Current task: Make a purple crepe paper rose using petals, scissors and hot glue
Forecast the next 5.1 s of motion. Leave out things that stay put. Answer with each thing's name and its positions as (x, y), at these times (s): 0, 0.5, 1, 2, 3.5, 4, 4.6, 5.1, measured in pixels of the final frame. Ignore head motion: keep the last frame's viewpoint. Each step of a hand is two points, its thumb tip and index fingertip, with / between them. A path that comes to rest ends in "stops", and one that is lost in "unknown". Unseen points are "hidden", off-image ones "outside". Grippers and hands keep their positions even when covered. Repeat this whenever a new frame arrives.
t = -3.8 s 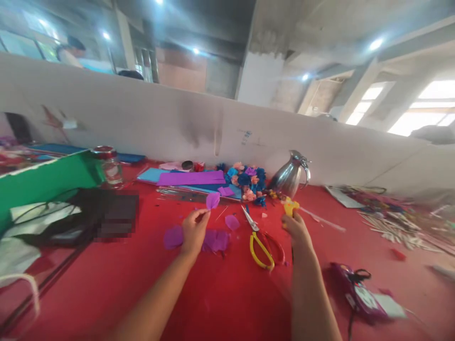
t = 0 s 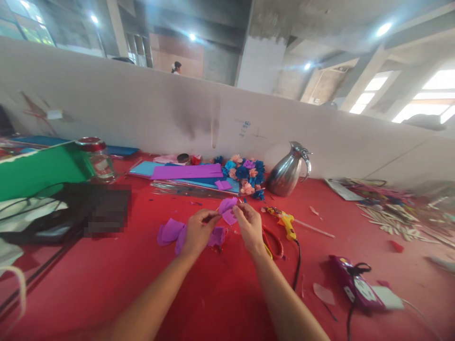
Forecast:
purple crepe paper rosebud on a stick: (227, 207) (230, 207) (225, 203) (226, 206) (233, 222) (232, 220) (230, 214) (214, 206)
left hand: (220, 216)/(222, 216) (221, 218)/(220, 218) (222, 216)/(221, 214) (223, 216)/(221, 213) (232, 228)/(230, 228) (232, 228)/(231, 229) (225, 221)/(222, 221) (219, 215)/(219, 212)
right hand: (234, 208)/(230, 209) (244, 207)/(243, 201) (227, 213)/(227, 211) (225, 215)/(226, 215) (232, 212)/(230, 216) (232, 218)/(231, 214) (246, 206)/(247, 203) (217, 226)/(211, 223)

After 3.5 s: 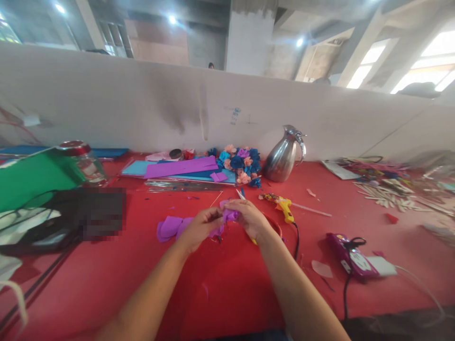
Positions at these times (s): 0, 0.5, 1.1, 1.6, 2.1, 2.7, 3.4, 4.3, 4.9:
purple crepe paper rosebud on a stick: (228, 212) (227, 211) (224, 205) (207, 199) (209, 198) (211, 194) (220, 200) (211, 194) (212, 194)
left hand: (227, 218)/(226, 219) (228, 218)/(228, 220) (220, 212)/(218, 213) (213, 207)/(213, 205) (213, 206)/(213, 207) (216, 209)/(218, 205) (220, 211)/(221, 209) (216, 207)/(215, 204) (214, 204)/(216, 206)
right hand: (226, 203)/(224, 207) (226, 209)/(225, 205) (239, 195)/(241, 192) (213, 218)/(207, 216) (211, 213)/(205, 215) (212, 213)/(206, 216) (225, 201)/(224, 201) (213, 215)/(211, 214) (212, 215)/(209, 220)

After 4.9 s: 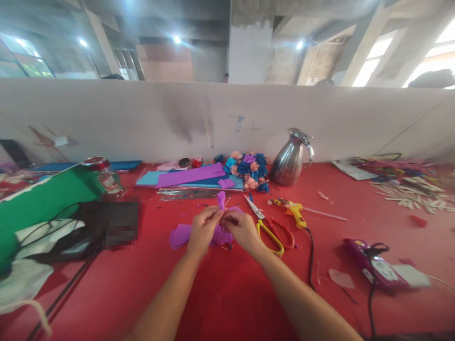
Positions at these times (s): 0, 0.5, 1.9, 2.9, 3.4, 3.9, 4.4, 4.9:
yellow hot glue gun: (295, 211) (295, 211) (256, 195) (239, 204) (241, 204) (292, 201) (295, 211) (295, 211)
purple crepe paper rosebud on a stick: (221, 201) (223, 199) (209, 193) (212, 195) (212, 194) (210, 193) (220, 195) (225, 198)
left hand: (223, 211)/(225, 213) (228, 215)/(227, 212) (212, 209)/(209, 208) (214, 210)/(211, 208) (214, 211)/(210, 208) (213, 210)/(210, 208) (222, 212)/(221, 214) (223, 211)/(221, 210)
right hand: (222, 221)/(219, 226) (221, 220)/(217, 223) (246, 201)/(248, 203) (231, 211)/(234, 214) (233, 211)/(236, 215) (283, 197)/(286, 206) (228, 208)/(226, 208) (224, 211)/(223, 212)

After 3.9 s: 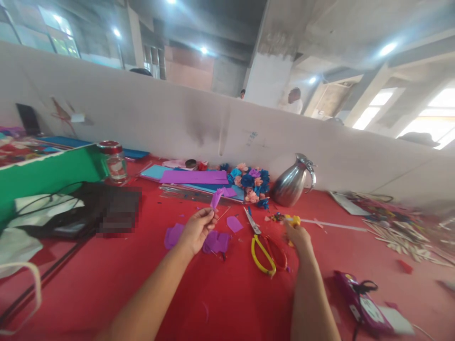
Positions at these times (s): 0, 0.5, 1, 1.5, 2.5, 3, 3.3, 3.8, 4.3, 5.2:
yellow hot glue gun: (291, 222) (292, 234) stops
purple crepe paper rosebud on a stick: (217, 198) (227, 202) (231, 206) (227, 207) (232, 209) (235, 208) (229, 211) (230, 212) (233, 215) (217, 203)
left hand: (217, 215)/(214, 212) (227, 219)/(224, 221) (227, 218)/(225, 217) (225, 219)/(226, 218) (230, 223)/(229, 216) (231, 223)/(232, 218) (228, 221)/(228, 220) (223, 219)/(223, 217) (225, 221)/(224, 220) (223, 217)/(218, 214)
right hand: (283, 217)/(284, 226) (232, 217)/(229, 216) (229, 219)/(227, 219) (226, 221)/(223, 223) (227, 222)/(227, 223) (229, 221)/(227, 226) (227, 220)/(224, 225) (239, 215)/(236, 217) (240, 218)/(240, 226) (244, 214)/(246, 229)

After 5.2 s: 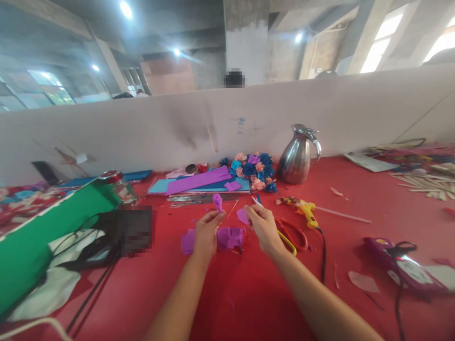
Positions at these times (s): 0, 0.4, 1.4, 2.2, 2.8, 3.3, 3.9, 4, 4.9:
purple crepe paper rosebud on a stick: (218, 202) (230, 206) (228, 207) (207, 201) (165, 202) (164, 203) (170, 200) (170, 200) (182, 203)
left hand: (226, 215)/(221, 212) (230, 217)/(228, 214) (230, 218)/(227, 216) (211, 210)/(208, 209) (175, 208)/(169, 211) (174, 209)/(170, 212) (180, 208)/(175, 212) (179, 208)/(175, 212) (190, 212)/(185, 215)
right hand: (245, 206)/(251, 220) (236, 212)/(237, 215) (253, 200)/(256, 215) (234, 236)/(229, 233) (231, 228)/(232, 234) (196, 249)/(196, 248) (199, 248)/(197, 245) (200, 248)/(198, 246) (204, 217)/(206, 221)

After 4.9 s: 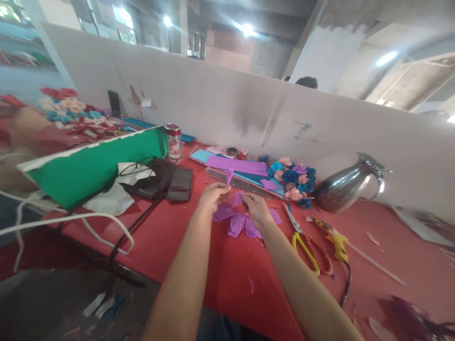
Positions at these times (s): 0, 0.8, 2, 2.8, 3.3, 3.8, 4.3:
purple crepe paper rosebud on a stick: (229, 176) (237, 184) hidden (215, 173) (241, 182) (252, 189) (265, 187)
single purple crepe paper petal: (235, 200) (236, 201) hidden (232, 182) (256, 195) (268, 208) (275, 200)
left hand: (234, 187)/(227, 188) (239, 196)/(230, 194) unknown
right hand: (242, 197)/(241, 201) (240, 208)/(240, 208) (251, 215)/(251, 216) (251, 222)/(249, 225) (264, 210)/(263, 207) (277, 210)/(275, 213) (289, 207)/(281, 204)

